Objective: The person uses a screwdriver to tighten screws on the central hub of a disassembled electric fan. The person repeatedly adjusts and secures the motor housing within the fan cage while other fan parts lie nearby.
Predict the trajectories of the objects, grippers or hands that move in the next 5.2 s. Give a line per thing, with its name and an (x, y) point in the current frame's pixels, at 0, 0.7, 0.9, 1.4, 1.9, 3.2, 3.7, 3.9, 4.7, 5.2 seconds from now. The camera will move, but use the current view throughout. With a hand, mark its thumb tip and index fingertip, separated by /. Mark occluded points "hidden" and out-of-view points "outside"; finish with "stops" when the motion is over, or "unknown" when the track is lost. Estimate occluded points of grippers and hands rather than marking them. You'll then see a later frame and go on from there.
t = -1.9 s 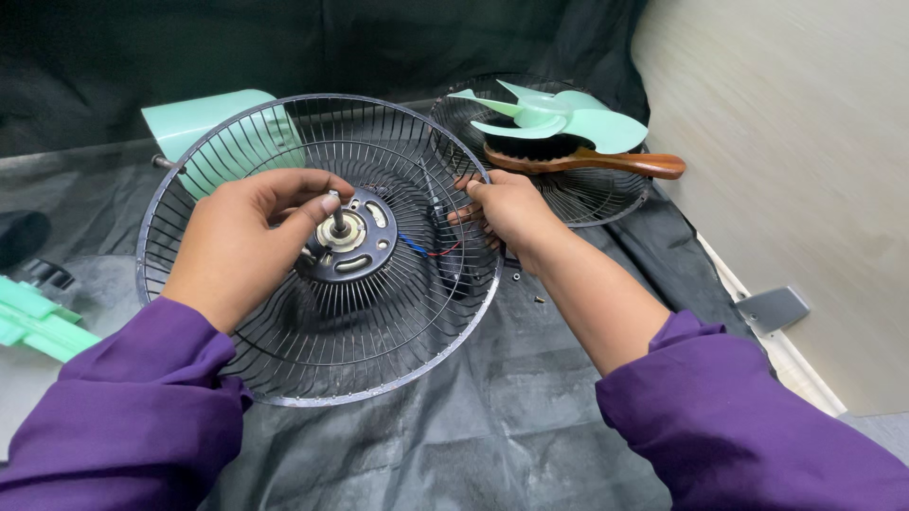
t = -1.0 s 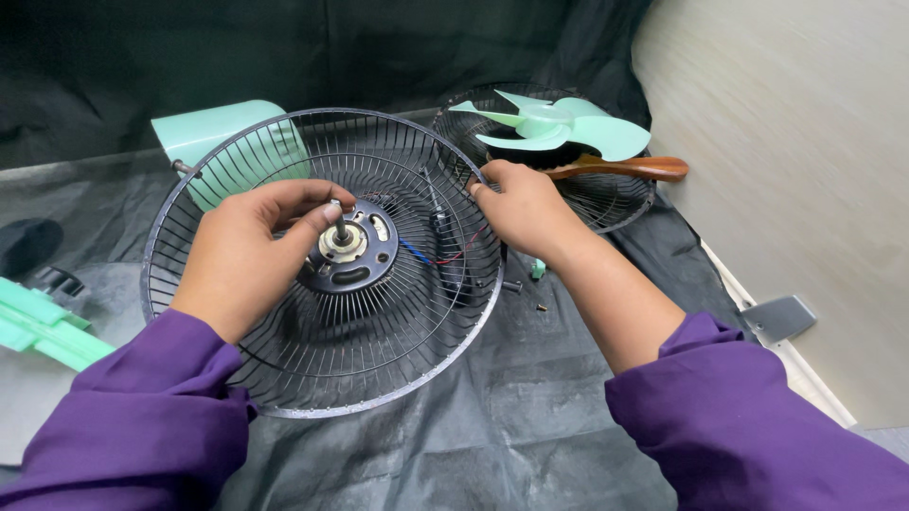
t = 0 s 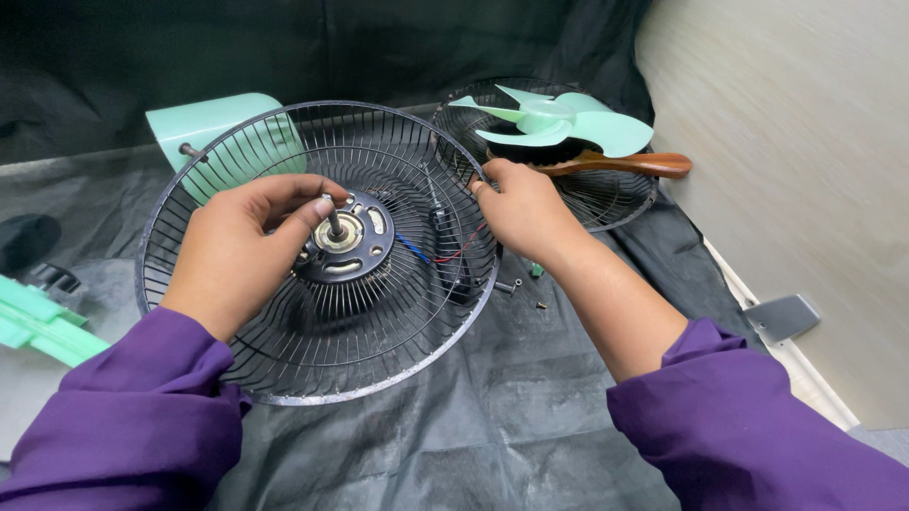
left hand: (323, 206)/(336, 196) (324, 208)/(339, 194) (323, 209)/(339, 197) (324, 206)/(340, 195) (323, 206)/(339, 196) (322, 209)/(336, 198) (318, 209)/(334, 197) (318, 210)/(334, 198) (321, 206)/(336, 199) (337, 239)/(294, 187)
right hand: (475, 184)/(480, 178) (468, 177)/(476, 167) (470, 179)/(477, 171) (469, 183)/(473, 175) (467, 184)/(483, 173) (354, 212)/(361, 194) (366, 215)/(356, 204) (355, 210)/(356, 196) (350, 209)/(355, 197) (366, 223)/(326, 201)

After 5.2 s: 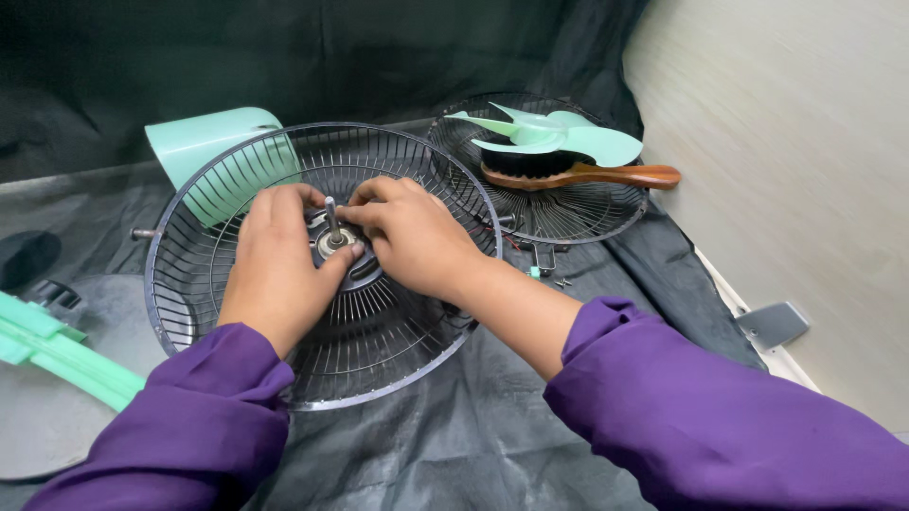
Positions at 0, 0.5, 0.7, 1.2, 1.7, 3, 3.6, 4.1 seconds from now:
black-handled screwdriver: (447, 248) (447, 248) (447, 248) (449, 248) (470, 244) (550, 66) (387, 113) (376, 116)
left hand: (351, 249)/(312, 200) (352, 246)/(333, 213) (353, 247)/(326, 212) (360, 246)/(328, 214) (348, 246)/(323, 207) (348, 247)/(314, 210) (358, 253)/(324, 213) (356, 252)/(322, 213)
right hand: (377, 233)/(341, 213) (512, 181)/(492, 162) (475, 240)/(475, 220) (439, 289)/(480, 226) (482, 279)/(508, 258) (566, 23)/(582, 18) (380, 75)/(423, 20) (367, 75)/(408, 27)

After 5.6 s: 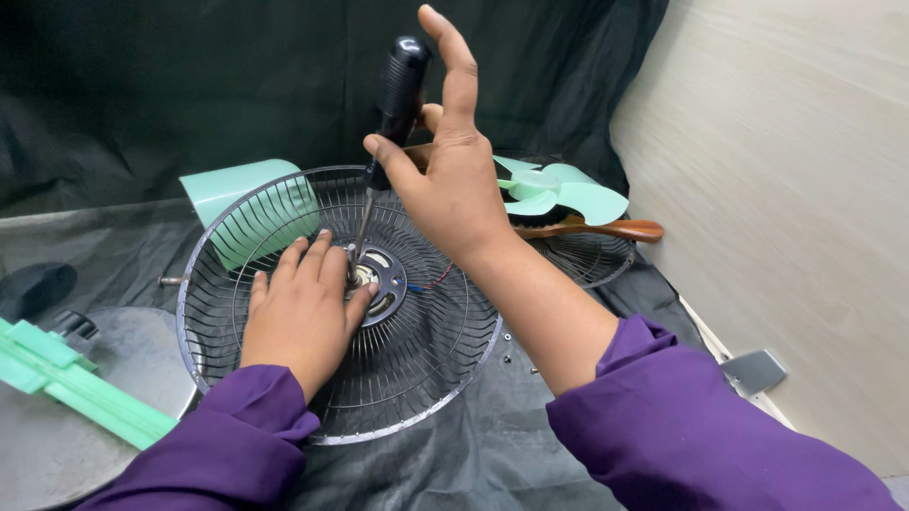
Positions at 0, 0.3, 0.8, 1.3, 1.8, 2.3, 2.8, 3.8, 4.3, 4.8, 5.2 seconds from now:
black-handled screwdriver: (385, 149) (360, 143) (356, 139) (334, 142) (346, 141) (351, 142) (336, 148) (336, 144) (357, 145) (346, 144) (356, 152)
right hand: (371, 140)/(430, 28) (365, 83)/(377, 19) (328, 36)/(349, 33) (292, 64)/(282, 11) (303, 58)/(316, 7) (314, 58)/(341, 32) (293, 66)/(322, 52) (332, 61)/(310, 20) (328, 62)/(350, 34) (341, 52)/(328, 15) (335, 65)/(339, 38)

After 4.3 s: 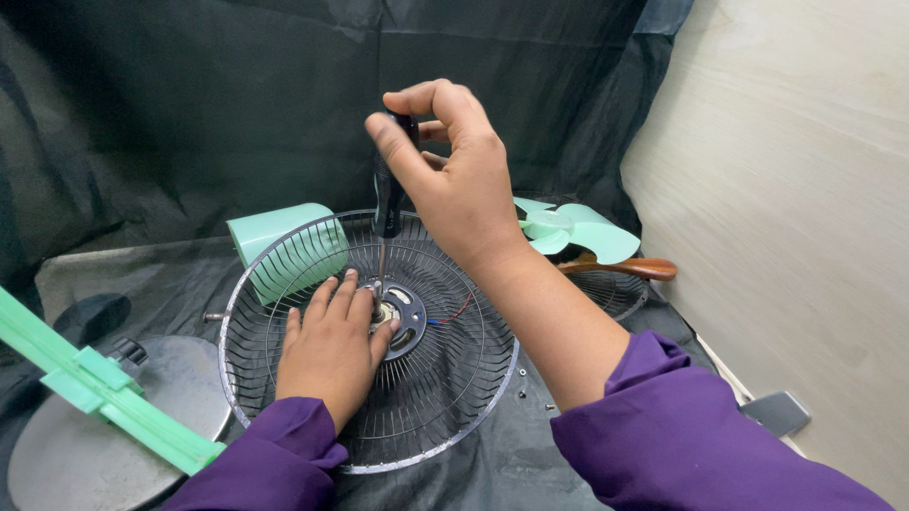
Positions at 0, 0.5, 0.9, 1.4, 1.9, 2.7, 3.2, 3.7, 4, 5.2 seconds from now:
right hand: (369, 133)/(387, 109) (380, 126)/(370, 97) (373, 134)/(377, 112) (372, 150)/(380, 115) (363, 151)/(367, 113) (362, 183)/(383, 120) (361, 175)/(369, 120) (363, 159)/(373, 117) (376, 154)/(370, 112) (369, 153)/(390, 124)

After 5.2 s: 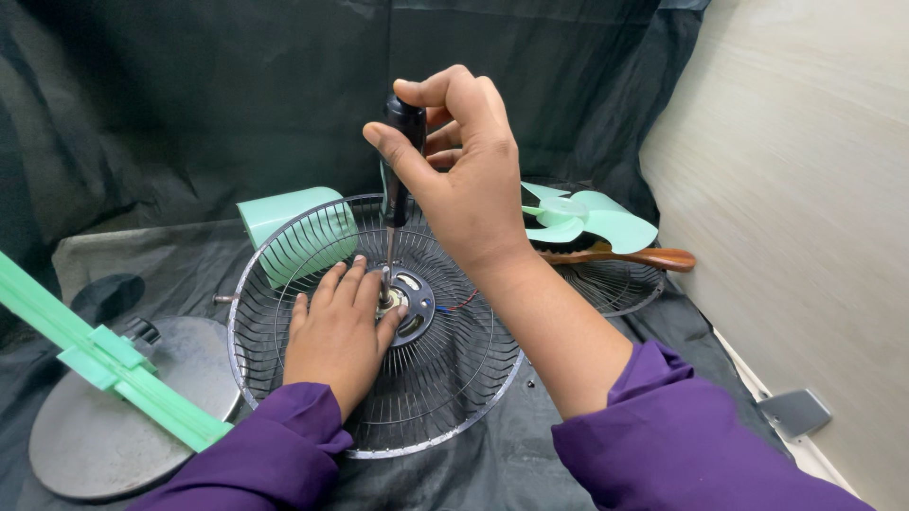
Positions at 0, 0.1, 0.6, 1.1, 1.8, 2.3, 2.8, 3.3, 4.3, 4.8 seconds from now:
black-handled screwdriver: (398, 185) (396, 183) (396, 183) (388, 185) (390, 186) (400, 183) (393, 187) (405, 187) (496, 235) (501, 226)
left hand: (401, 312)/(373, 273) (401, 310)/(374, 274) (400, 312)/(372, 278) (400, 312)/(372, 276) (400, 311)/(372, 276) (400, 312)/(372, 276) (400, 312)/(372, 276) (400, 312)/(372, 276) (403, 311)/(377, 266) (390, 287)/(377, 273)
right hand: (375, 133)/(398, 102) (383, 125)/(395, 92) (399, 117)/(394, 87) (382, 104)/(374, 92) (385, 107)/(378, 94) (407, 103)/(396, 83) (380, 157)/(403, 92) (374, 166)/(427, 97) (534, 204)/(575, 195) (552, 205)/(585, 208)

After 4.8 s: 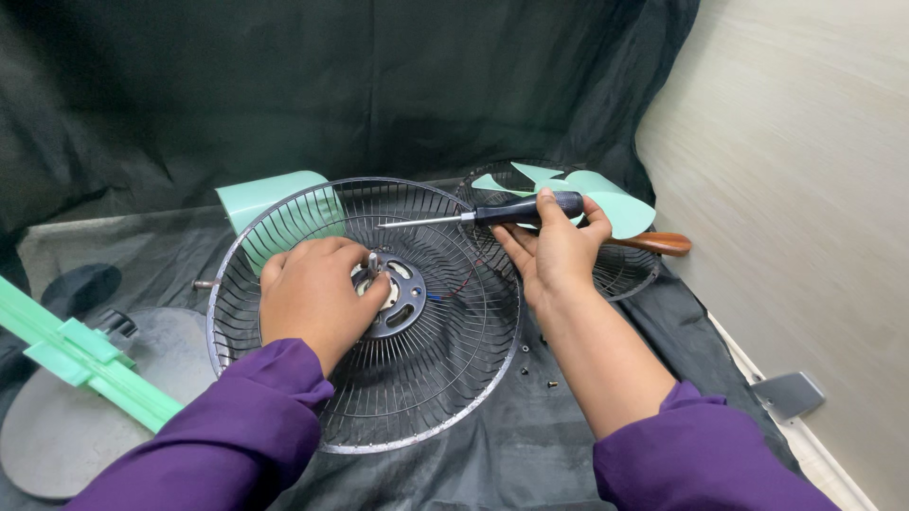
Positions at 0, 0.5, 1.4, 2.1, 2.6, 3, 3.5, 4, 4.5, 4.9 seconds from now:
black wire fan cage with motor: (366, 311) (370, 313) (366, 315) (368, 317) (371, 322) (366, 324) (366, 324) (369, 327) (363, 329) (361, 329)
black-handled screwdriver: (494, 214) (527, 192) (507, 244) (482, 243) hidden hidden hidden hidden hidden hidden
mint green fan blade: (560, 196) (560, 196) (553, 188) (538, 195) stops
left hand: (381, 276)/(367, 263) (385, 271)/(370, 262) (385, 265)/(371, 258) (390, 280)/(371, 257) (393, 289)/(354, 232) (388, 294)/(352, 230) (390, 292)/(352, 233) (387, 296)/(360, 261) (390, 299)/(363, 258) (391, 298)/(375, 259)
right hand: (546, 192)/(579, 195) (565, 192)/(607, 207) (514, 245)/(520, 243) (501, 228)/(512, 241) (385, 272)/(368, 250) (381, 281)/(377, 266) (381, 277)/(375, 260) (383, 277)/(383, 263) (383, 281)/(384, 266) (383, 279)/(384, 257)

